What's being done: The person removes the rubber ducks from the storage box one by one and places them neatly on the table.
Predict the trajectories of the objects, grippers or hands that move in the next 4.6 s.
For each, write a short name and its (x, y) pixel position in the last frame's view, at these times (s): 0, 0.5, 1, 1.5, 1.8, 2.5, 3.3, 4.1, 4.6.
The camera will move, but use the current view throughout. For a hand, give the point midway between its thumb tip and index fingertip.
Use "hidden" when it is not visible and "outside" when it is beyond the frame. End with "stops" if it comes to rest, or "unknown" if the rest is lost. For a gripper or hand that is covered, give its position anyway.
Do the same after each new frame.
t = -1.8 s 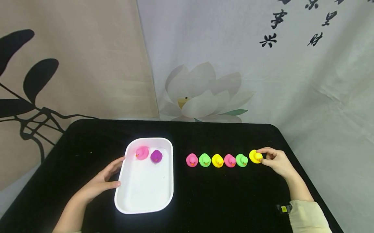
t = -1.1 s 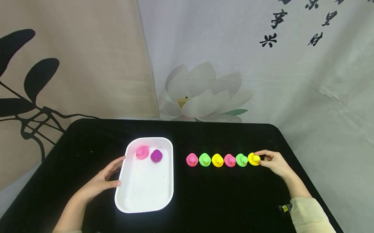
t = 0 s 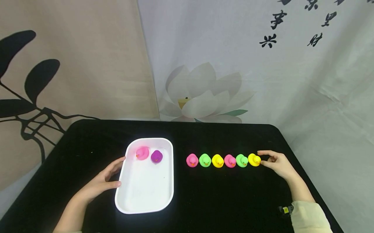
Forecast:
right hand: (255, 157) (251, 151) (230, 149) (205, 151) (192, 153) (167, 157) (155, 156) (151, 156) (151, 156)

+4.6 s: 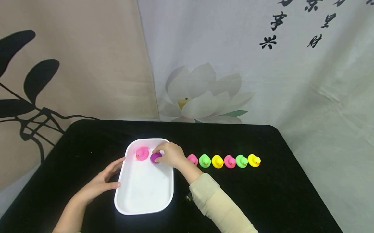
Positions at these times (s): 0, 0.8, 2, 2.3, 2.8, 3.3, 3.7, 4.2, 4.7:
purple rubber duck: (156, 158) (157, 158) (168, 151) (175, 150) (190, 149) (206, 149) (219, 150) (233, 151) (246, 151)
right hand: (150, 157) (152, 156) (163, 150) (171, 149) (187, 148) (203, 149) (217, 151) (231, 152) (245, 153)

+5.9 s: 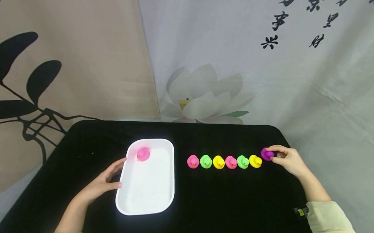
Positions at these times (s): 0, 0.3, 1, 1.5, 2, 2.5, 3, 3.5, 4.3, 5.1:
purple rubber duck: (267, 154) (269, 155) (268, 160) stops
right hand: (265, 154) (267, 155) (265, 159) (265, 160) (265, 160) (268, 157) (258, 147) (235, 144) (194, 147) (160, 155)

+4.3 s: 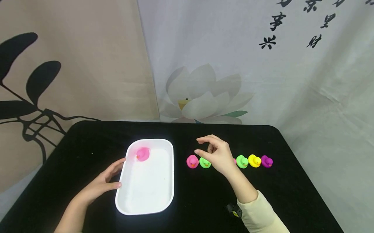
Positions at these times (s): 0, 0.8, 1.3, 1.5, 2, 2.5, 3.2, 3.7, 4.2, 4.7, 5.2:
right hand: (193, 146) (160, 155) (150, 155) (147, 154) (141, 153) (138, 153) stops

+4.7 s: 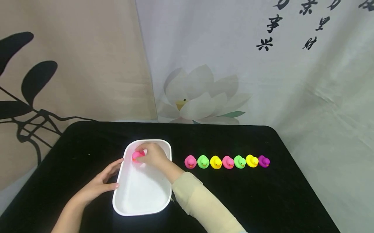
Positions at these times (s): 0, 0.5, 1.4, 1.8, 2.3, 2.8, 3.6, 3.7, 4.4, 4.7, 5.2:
pink rubber duck: (138, 156) (138, 154) (153, 153) (165, 154) (182, 155) (198, 155) (225, 154) (228, 153) (249, 152) (258, 153) (267, 153)
right hand: (133, 155) (133, 153) (149, 154) (162, 155) (180, 156) (197, 156) (224, 156) (228, 156) (249, 154) (257, 154) (266, 154)

